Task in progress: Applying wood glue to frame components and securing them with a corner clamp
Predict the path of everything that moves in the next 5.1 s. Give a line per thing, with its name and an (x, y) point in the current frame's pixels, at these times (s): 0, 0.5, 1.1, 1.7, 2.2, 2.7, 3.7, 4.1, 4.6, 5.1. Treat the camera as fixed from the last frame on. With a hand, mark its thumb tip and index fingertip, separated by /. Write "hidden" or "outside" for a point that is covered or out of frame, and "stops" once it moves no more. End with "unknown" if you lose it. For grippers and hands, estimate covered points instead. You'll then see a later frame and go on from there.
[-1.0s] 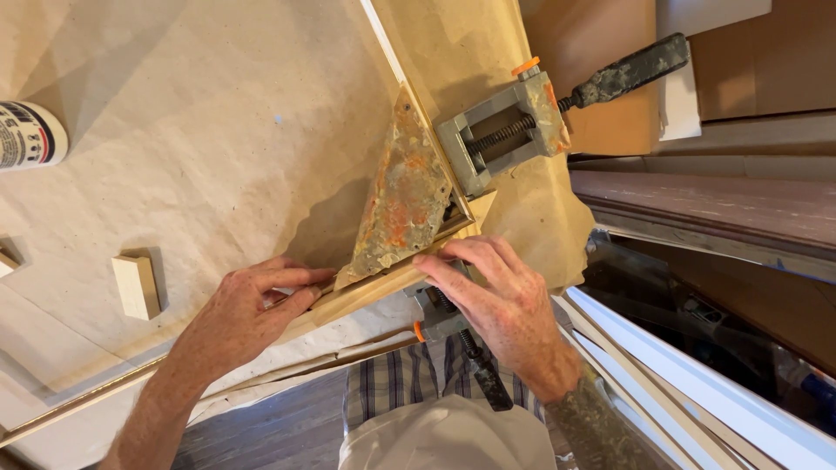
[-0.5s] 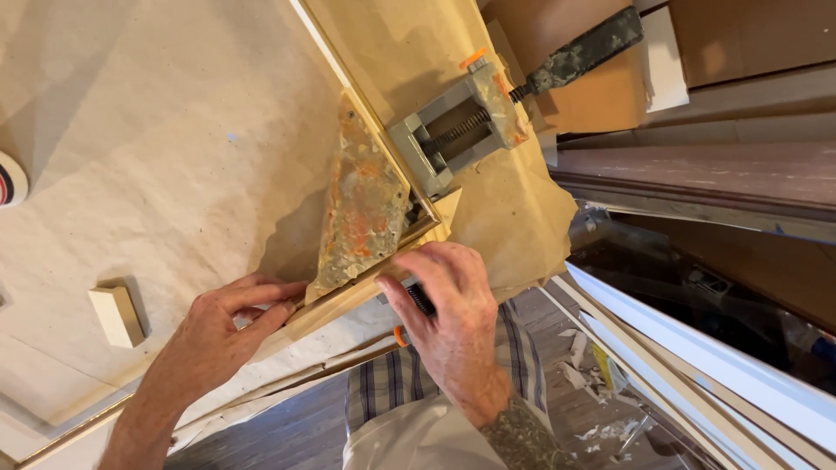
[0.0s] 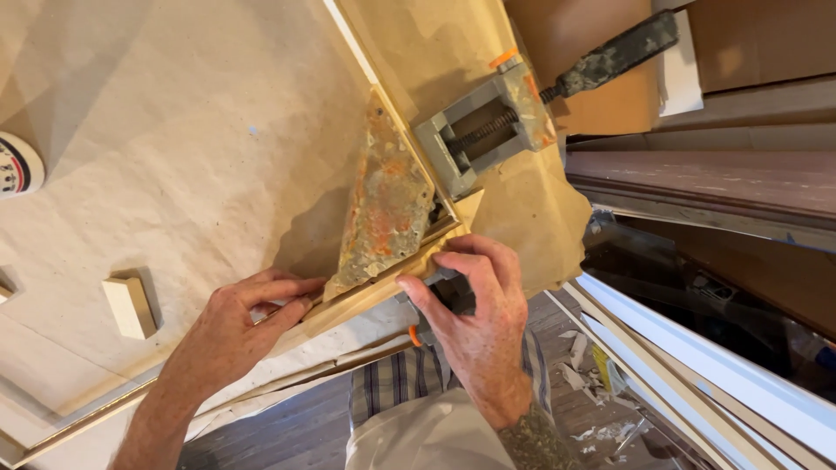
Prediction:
thin wooden frame strip: (272, 326) (272, 323) (257, 332) (261, 339) (289, 322) (285, 321) (280, 316) (273, 326) (259, 332) (257, 335)
left hand: (307, 304)/(327, 290) (306, 305)/(326, 291) (309, 298)/(318, 283) (408, 282)/(434, 253) (408, 276)/(440, 242) (409, 272)/(442, 246) (421, 273)/(445, 243) (418, 278)/(444, 247) (420, 260)/(437, 251) (418, 267)/(441, 252)
right hand: (404, 280)/(438, 261) (404, 279)/(446, 231) (406, 282)/(442, 233) (418, 282)/(442, 231) (414, 273)/(446, 231) (414, 274)/(449, 233) (416, 274)/(450, 231) (420, 280)/(476, 231) (463, 261)/(451, 221) (498, 293)/(504, 269)

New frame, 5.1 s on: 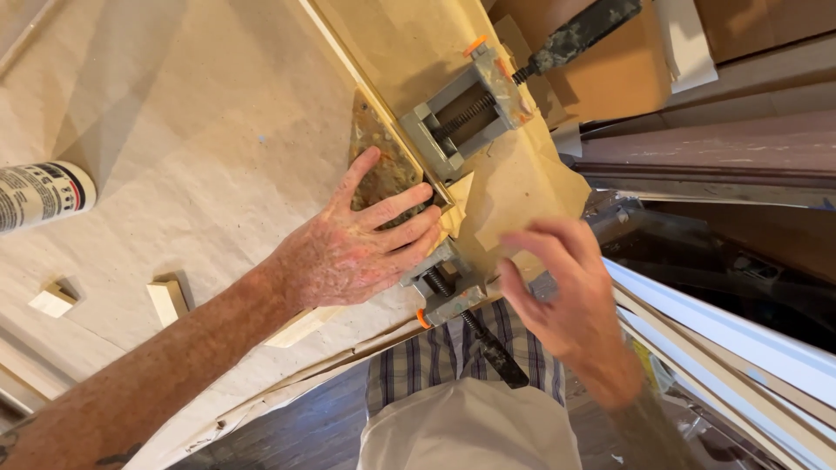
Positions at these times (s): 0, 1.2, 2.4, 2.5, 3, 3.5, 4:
thin wooden frame strip: (274, 313) (311, 306) (296, 296) (294, 297) (296, 311) stops
left hand: (417, 247)/(436, 232) (422, 241)/(442, 228) (418, 222)/(442, 220) (417, 221)/(441, 221) (427, 239)/(444, 229) (432, 243)/(449, 227) (427, 249)/(449, 226)
right hand: (498, 269)/(501, 246) (496, 355)/(482, 339) (464, 364)/(510, 362) (471, 370)/(512, 358) (483, 260)/(489, 185) (464, 256)/(487, 178) (486, 247)/(512, 180)

